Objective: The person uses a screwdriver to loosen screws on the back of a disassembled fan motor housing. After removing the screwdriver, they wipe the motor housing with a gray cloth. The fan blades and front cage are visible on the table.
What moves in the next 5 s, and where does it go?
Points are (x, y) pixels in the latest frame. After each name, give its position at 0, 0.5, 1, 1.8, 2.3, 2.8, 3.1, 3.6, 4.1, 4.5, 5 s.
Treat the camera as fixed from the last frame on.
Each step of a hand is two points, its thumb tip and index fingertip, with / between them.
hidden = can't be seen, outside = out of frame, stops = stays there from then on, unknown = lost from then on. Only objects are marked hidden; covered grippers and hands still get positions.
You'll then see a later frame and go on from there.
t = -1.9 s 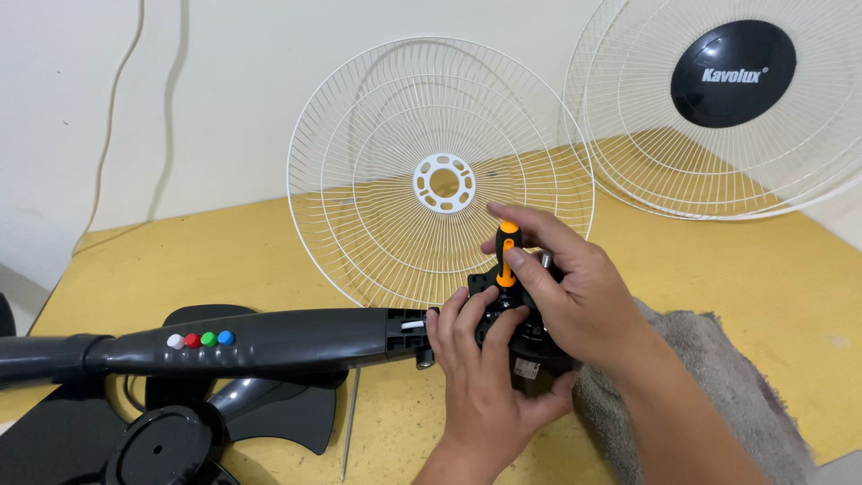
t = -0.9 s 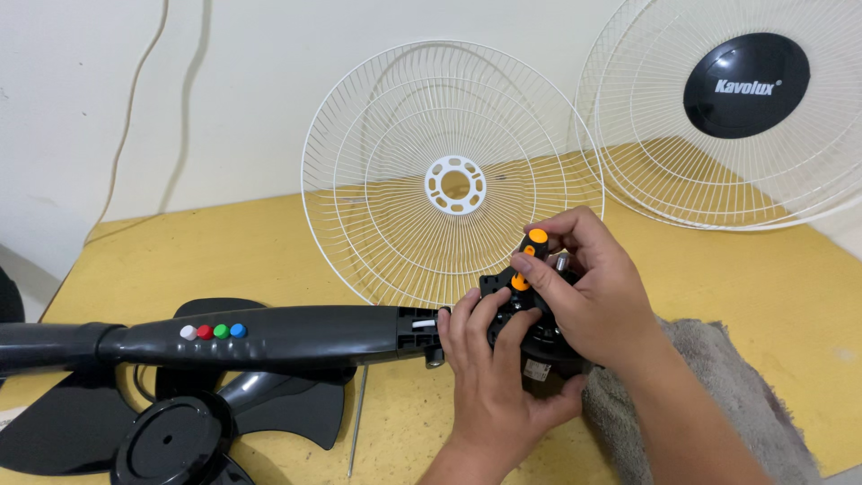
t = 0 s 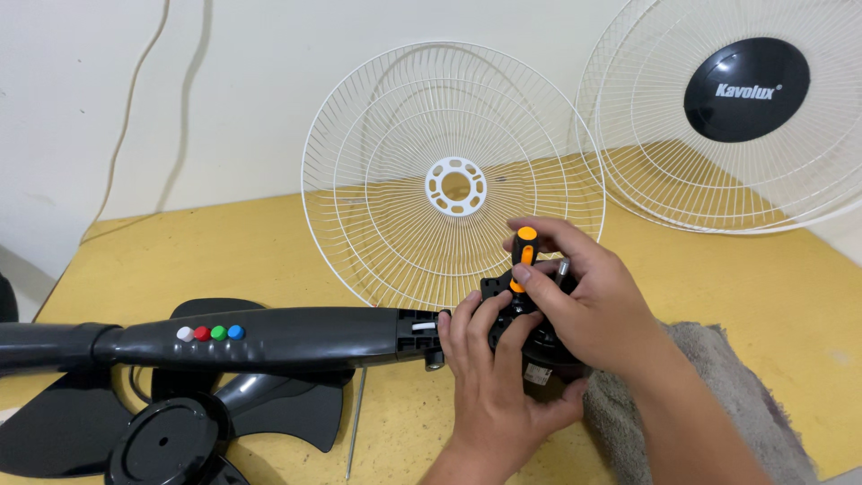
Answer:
black and orange screwdriver: (523, 260) (528, 260) (533, 253) stops
right hand: (522, 273)/(520, 231) (521, 268)/(525, 243) (521, 262)/(526, 229) (520, 257)/(539, 199) (521, 257)/(531, 207) (518, 257)/(529, 208) (516, 253)/(533, 209) (531, 252)/(525, 214) (527, 256)/(534, 236) (527, 258)/(538, 243) (520, 253)/(540, 239)

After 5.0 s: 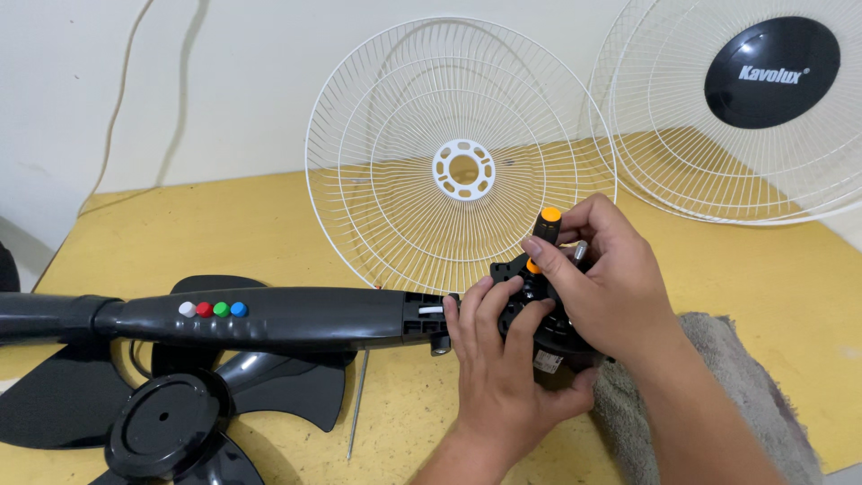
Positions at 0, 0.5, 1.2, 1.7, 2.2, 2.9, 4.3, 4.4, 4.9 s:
black and orange screwdriver: (543, 240) (543, 238) (542, 240) (547, 242) (544, 244) (543, 246) (568, 225) (552, 224) (558, 226)
right hand: (528, 242)/(549, 228) (538, 247)/(544, 217) (529, 250)/(545, 231) (539, 243)/(555, 209) (532, 253)/(550, 231) (537, 255)/(552, 228) (557, 236)/(572, 201) (538, 240)/(553, 205) (551, 237)/(565, 186)

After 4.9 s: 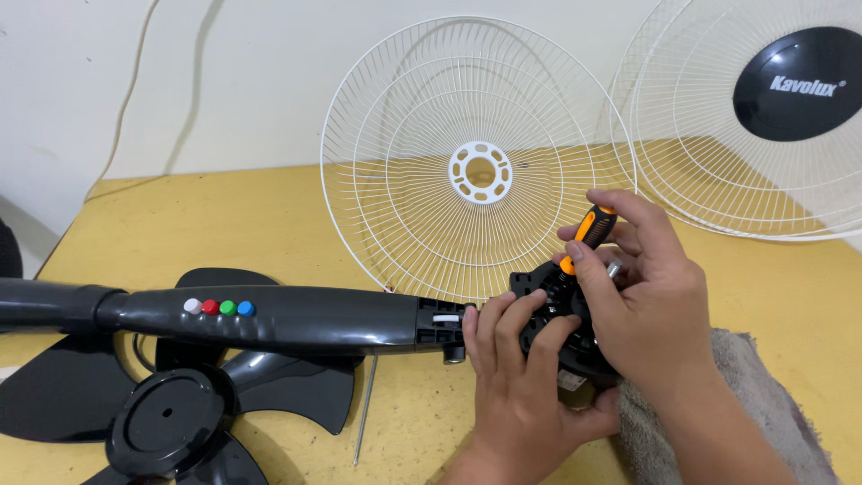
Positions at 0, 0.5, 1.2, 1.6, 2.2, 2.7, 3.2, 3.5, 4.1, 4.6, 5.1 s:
black and orange screwdriver: (586, 238) (584, 241) (574, 247) (574, 249) (567, 254) (572, 254) (571, 253) (575, 256) (576, 255) (592, 258) (593, 256)
left hand: (611, 392)/(568, 320) (610, 390)/(569, 320) (615, 395)/(567, 312) (612, 398)/(568, 320) (611, 403)/(570, 325) (616, 407)/(574, 325) (613, 403)/(573, 326) (616, 407)/(575, 328) (622, 402)/(563, 330) (575, 369)/(568, 351) (579, 372)/(568, 352)
right hand: (578, 250)/(596, 197) (568, 251)/(586, 202) (549, 265)/(575, 202) (638, 212)/(568, 210) (583, 235)/(555, 223) (600, 216)/(561, 229) (594, 230)/(554, 230) (587, 228)/(570, 224) (600, 241)/(545, 234) (611, 242)/(571, 253) (603, 251)/(573, 241)

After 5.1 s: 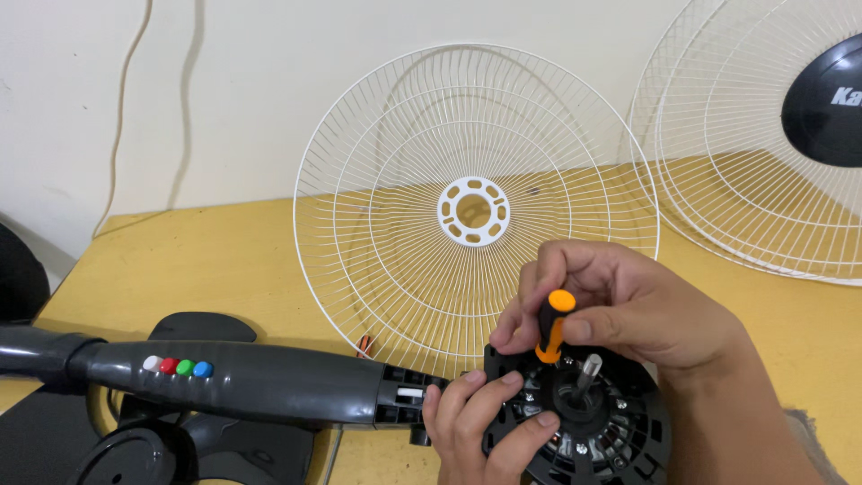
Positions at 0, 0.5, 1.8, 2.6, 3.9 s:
right hand: (560, 327)/(537, 305) (572, 320)/(539, 300) (575, 326)/(547, 301) (565, 317)/(542, 294) (574, 304)/(529, 307)

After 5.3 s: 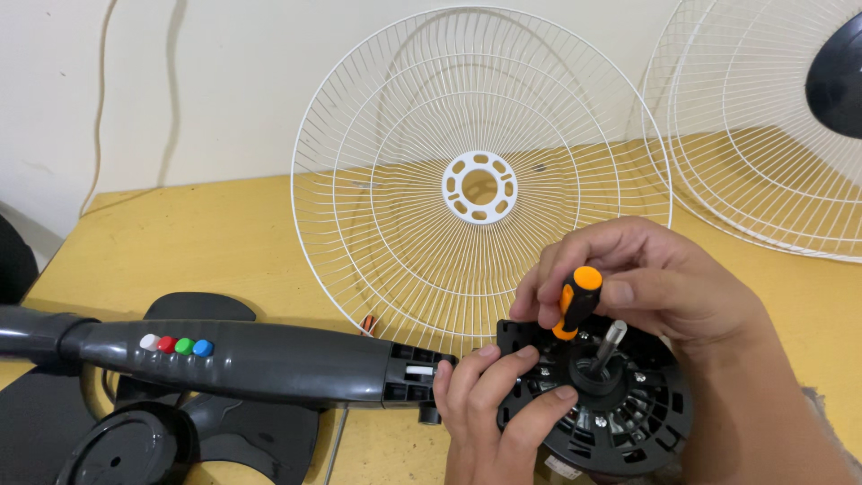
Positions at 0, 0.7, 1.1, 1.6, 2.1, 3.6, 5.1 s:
black and orange screwdriver: (576, 303) (572, 290) (573, 287) (574, 289) (570, 284) (585, 279) (601, 284)
right hand: (604, 287)/(555, 294) (615, 278)/(553, 260) (596, 291)/(551, 266) (589, 297)/(544, 267) (575, 281)/(545, 274) (599, 283)/(559, 257) (645, 277)/(611, 236)

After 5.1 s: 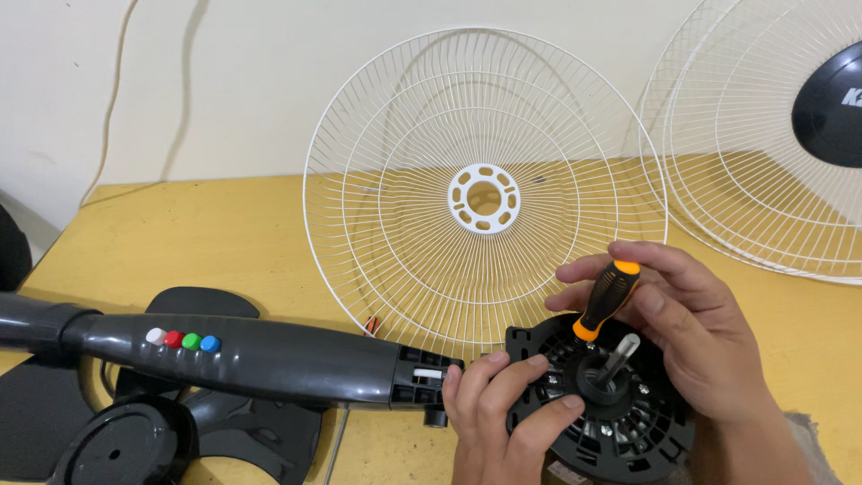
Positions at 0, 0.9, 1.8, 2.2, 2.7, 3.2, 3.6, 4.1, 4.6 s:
black and orange screwdriver: (605, 300) (611, 305) (608, 300) (606, 302) (614, 292) (617, 286) (622, 296) (619, 304) (613, 312)
right hand: (647, 296)/(616, 256) (620, 313)/(588, 276) (626, 322)/(579, 303) (616, 324)/(577, 296) (615, 317)/(593, 283) (624, 315)/(624, 234) (630, 328)/(640, 229) (657, 327)/(630, 260) (640, 320)/(616, 274)

